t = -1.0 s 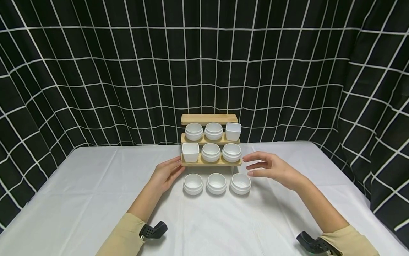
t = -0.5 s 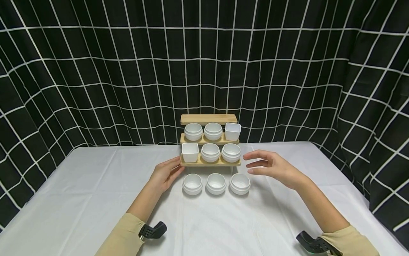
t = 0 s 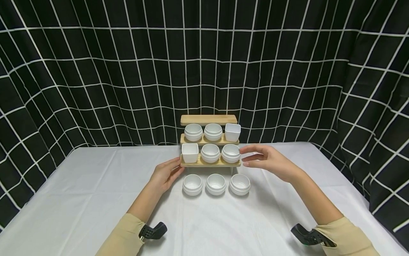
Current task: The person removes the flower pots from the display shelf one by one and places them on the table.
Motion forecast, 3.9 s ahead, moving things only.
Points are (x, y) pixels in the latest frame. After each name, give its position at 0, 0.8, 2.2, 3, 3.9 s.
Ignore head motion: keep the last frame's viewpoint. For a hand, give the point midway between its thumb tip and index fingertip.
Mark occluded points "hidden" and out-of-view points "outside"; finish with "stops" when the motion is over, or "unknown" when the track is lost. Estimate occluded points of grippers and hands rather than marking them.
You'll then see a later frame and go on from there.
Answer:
right hand: (247, 154) (237, 145) (222, 129) (214, 123) (208, 122)

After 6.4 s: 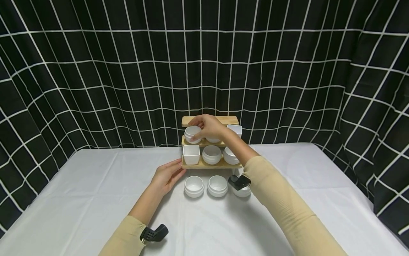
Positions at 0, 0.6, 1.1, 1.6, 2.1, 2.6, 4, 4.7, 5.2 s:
round white ceramic flower pot: (193, 134) (192, 135) (193, 134) (193, 132) (194, 130) (196, 128) (205, 131) (212, 134) (217, 139)
right hand: (201, 132) (200, 135) (200, 134) (201, 131) (201, 128) (203, 128) (211, 130) (218, 134) (221, 137)

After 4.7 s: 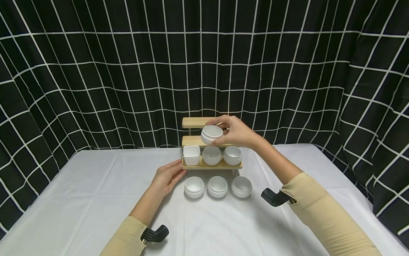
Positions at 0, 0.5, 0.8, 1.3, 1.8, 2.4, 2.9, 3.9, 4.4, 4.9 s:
round white ceramic flower pot: (212, 134) (217, 140) (222, 143) (229, 148) (237, 152) (245, 157) (251, 160) (259, 167) (262, 171) (264, 175)
right hand: (218, 134) (221, 138) (227, 140) (233, 145) (240, 148) (246, 153) (251, 156) (259, 163) (262, 166) (263, 169)

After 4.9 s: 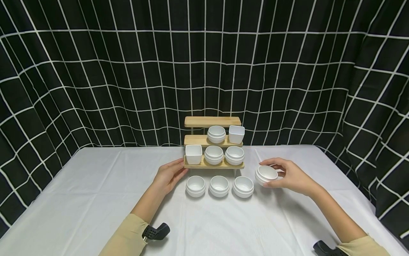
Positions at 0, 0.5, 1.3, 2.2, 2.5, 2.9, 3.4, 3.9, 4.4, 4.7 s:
round white ceramic flower pot: (267, 176) (267, 179) (267, 184) (267, 187) stops
right hand: (265, 170) (266, 173) (266, 177) (267, 182) (267, 183) (267, 183) (267, 182) (268, 179) (269, 174) (270, 169)

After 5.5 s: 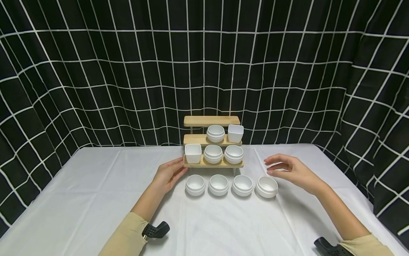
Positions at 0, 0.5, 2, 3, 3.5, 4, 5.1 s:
right hand: (270, 163) (268, 159) (257, 144) (248, 133) (243, 129) (238, 125) (229, 124)

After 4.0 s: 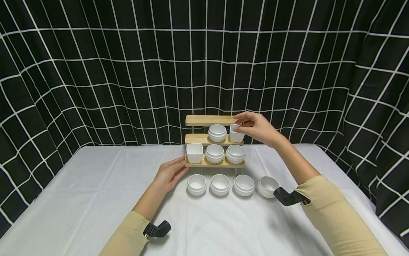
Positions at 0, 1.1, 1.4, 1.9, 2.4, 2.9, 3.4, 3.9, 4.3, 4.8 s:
right hand: (240, 125) (230, 124) (228, 125) (226, 126) (225, 129) (223, 132) (222, 132) (221, 133) (222, 131) (223, 129)

